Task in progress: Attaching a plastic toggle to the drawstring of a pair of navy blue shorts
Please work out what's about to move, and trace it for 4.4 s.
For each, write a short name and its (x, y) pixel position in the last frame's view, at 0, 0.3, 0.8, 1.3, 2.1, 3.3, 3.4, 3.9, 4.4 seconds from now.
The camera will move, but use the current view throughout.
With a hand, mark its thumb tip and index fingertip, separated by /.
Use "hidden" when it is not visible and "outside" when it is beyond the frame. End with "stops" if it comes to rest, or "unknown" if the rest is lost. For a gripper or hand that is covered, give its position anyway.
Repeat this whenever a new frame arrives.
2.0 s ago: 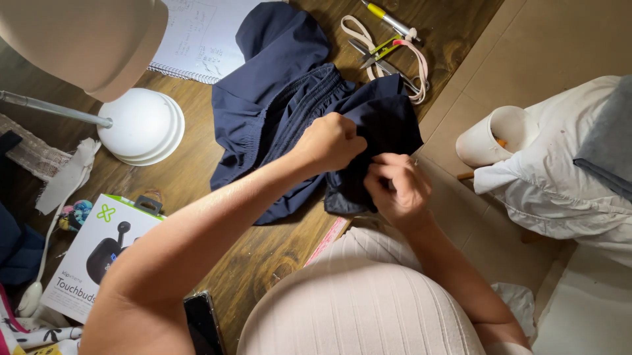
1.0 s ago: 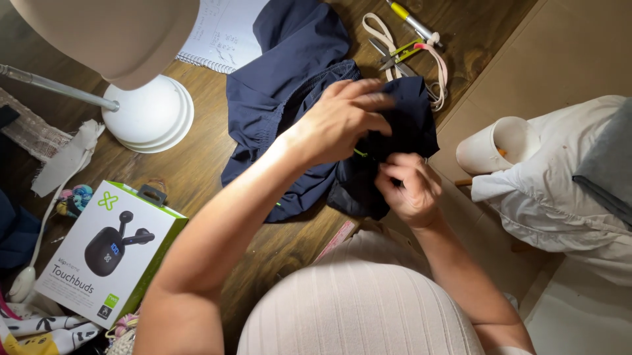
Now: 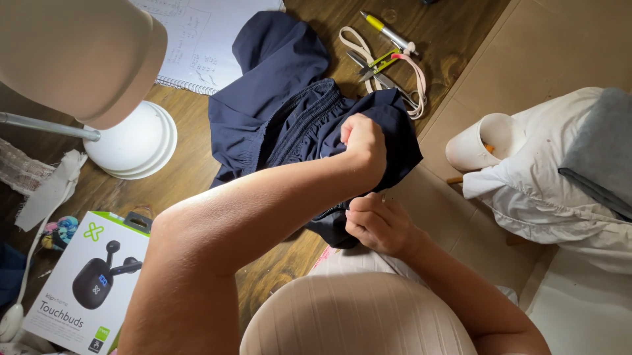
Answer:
navy blue shorts: (304, 123) (307, 123) (328, 110) (312, 108) (310, 106) (318, 118) (319, 116) (321, 121) (323, 123)
lime green plastic toggle: (346, 171) (346, 171) (346, 171) (346, 171) (320, 153) hidden hidden hidden hidden
left hand: (360, 156)/(355, 145) (352, 161)/(345, 153) (346, 121)/(349, 124) (308, 123)/(315, 130) (335, 172)/(340, 157) (364, 161)/(368, 162) (366, 158)/(369, 158) (378, 158)/(382, 161) (384, 163)/(387, 166)
right hand: (350, 205)/(351, 217) (349, 209)/(349, 221) (368, 173)/(371, 184) (355, 161)/(358, 166) (351, 151)/(360, 152) (373, 162)/(372, 168) (374, 157)/(373, 165) (375, 182)/(385, 180) (394, 185)/(392, 186)

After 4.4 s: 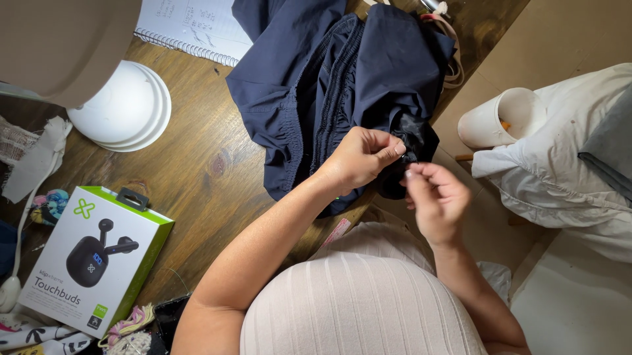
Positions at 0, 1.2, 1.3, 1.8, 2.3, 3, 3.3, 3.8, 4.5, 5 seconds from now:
left hand: (401, 146)/(404, 149) (401, 153)/(407, 154) (401, 153)/(406, 156) (407, 129)/(407, 122) (397, 134)/(396, 128) (398, 156)/(401, 154) (404, 151)/(405, 154) (410, 145)/(412, 153) (416, 149)/(417, 148) (416, 148)/(418, 145)
right hand: (411, 172)/(409, 173) (409, 162)/(405, 168) (409, 161)/(406, 167) (425, 162)/(416, 171) (422, 151)/(416, 161) (421, 151)/(418, 159) (418, 155)/(417, 163) (422, 158)/(418, 166) (429, 155)/(423, 164) (434, 147)/(423, 158)

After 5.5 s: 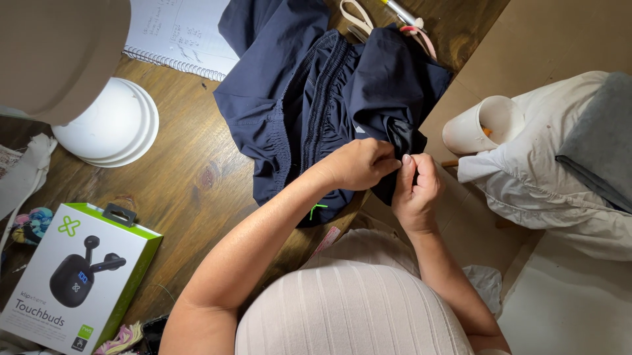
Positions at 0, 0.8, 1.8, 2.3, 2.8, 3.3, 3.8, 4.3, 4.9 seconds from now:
left hand: (396, 162)/(391, 168) (393, 148)/(398, 150) (405, 149)/(404, 151) (399, 159)/(401, 156) (394, 165)/(398, 164) (394, 155)/(395, 160) (393, 160)/(389, 156) (396, 154)/(395, 153) (388, 139)/(392, 148)

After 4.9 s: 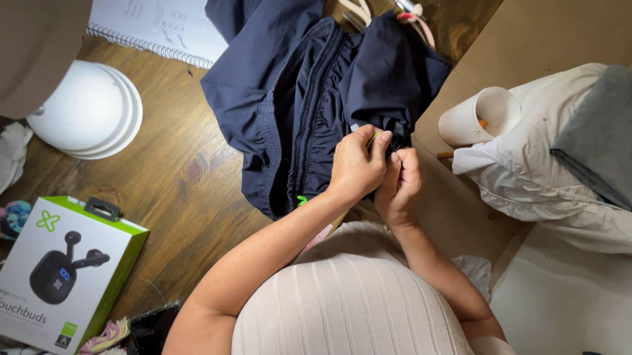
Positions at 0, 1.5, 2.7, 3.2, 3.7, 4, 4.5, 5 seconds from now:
navy blue shorts: (318, 97) (316, 99) (313, 101) (310, 100) (309, 102) (306, 104) (304, 97) (311, 97)
lime green plastic toggle: (373, 138) (338, 133) (340, 138) (342, 145) (329, 148) (328, 149) (321, 144) (329, 146)
left hand: (385, 132)/(389, 141) (354, 124)/(357, 141) (356, 133)/(357, 144) (361, 142)/(366, 151) (349, 149)/(351, 161) (347, 149)/(346, 163) (342, 141)/(344, 156) (348, 142)/(348, 156)
right hand: (399, 155)/(390, 166) (384, 170)/(386, 178) (375, 168)/(372, 180) (384, 137)/(371, 126) (355, 136)/(350, 142) (349, 135)/(344, 141) (343, 171)/(348, 157) (349, 169)/(358, 171)

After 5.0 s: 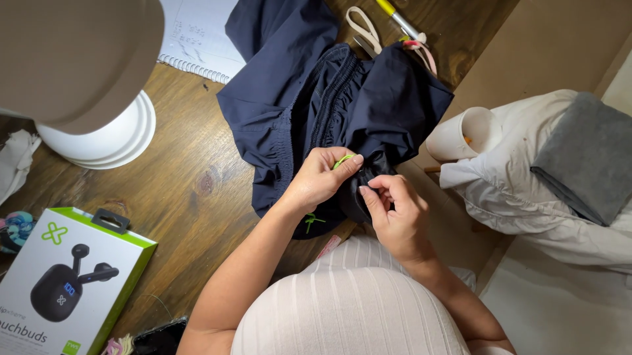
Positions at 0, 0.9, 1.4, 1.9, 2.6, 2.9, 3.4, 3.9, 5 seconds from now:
lime green plastic toggle: (343, 161) (355, 162) hidden hidden hidden hidden (351, 162) (346, 145) (372, 180)
left hand: (362, 157)/(361, 170) (356, 146)/(360, 167) (361, 158)/(358, 168) (363, 158)/(362, 164) (363, 153)/(362, 161) (361, 155)/(362, 162) (363, 161)/(362, 169) (359, 143)/(360, 151) (373, 185)/(375, 192)
right hand: (364, 183)/(372, 186) (362, 202)/(379, 210) (370, 192)/(379, 206) (386, 197)/(387, 206) (390, 178)/(384, 194) (384, 187)/(379, 198) (375, 192)/(373, 208) (392, 204)/(390, 218) (376, 191)/(382, 171)

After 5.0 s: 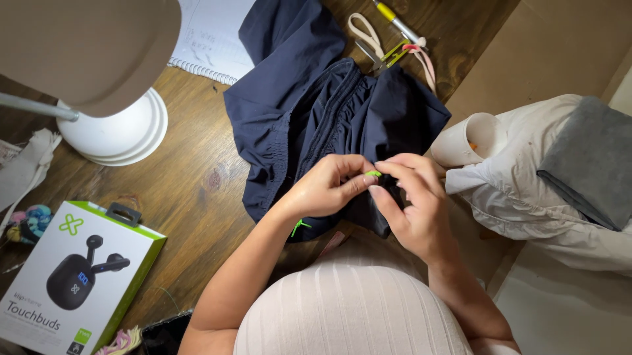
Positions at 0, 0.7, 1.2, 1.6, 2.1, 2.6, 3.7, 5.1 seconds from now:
navy blue shorts: (331, 120) (332, 123) (330, 128) (328, 129) (317, 127) (295, 161) (270, 153) (270, 154)
lime green plastic toggle: (372, 175) (410, 200) (428, 176) (387, 169) (371, 168) (342, 141) hidden (314, 175)
left hand: (374, 179)/(376, 186) (375, 172)/(374, 183) (369, 165)/(372, 179) (357, 187)/(358, 183) (321, 193)/(307, 178) (251, 110)/(225, 91) (282, 152)/(277, 153) (292, 161)/(286, 153)
right hand: (376, 183)/(382, 164) (384, 193)/(390, 191) (406, 171)/(409, 173) (372, 180)/(368, 182) (349, 170)/(343, 175) (313, 135)/(311, 138) (290, 144)/(282, 126) (307, 145)/(301, 148)

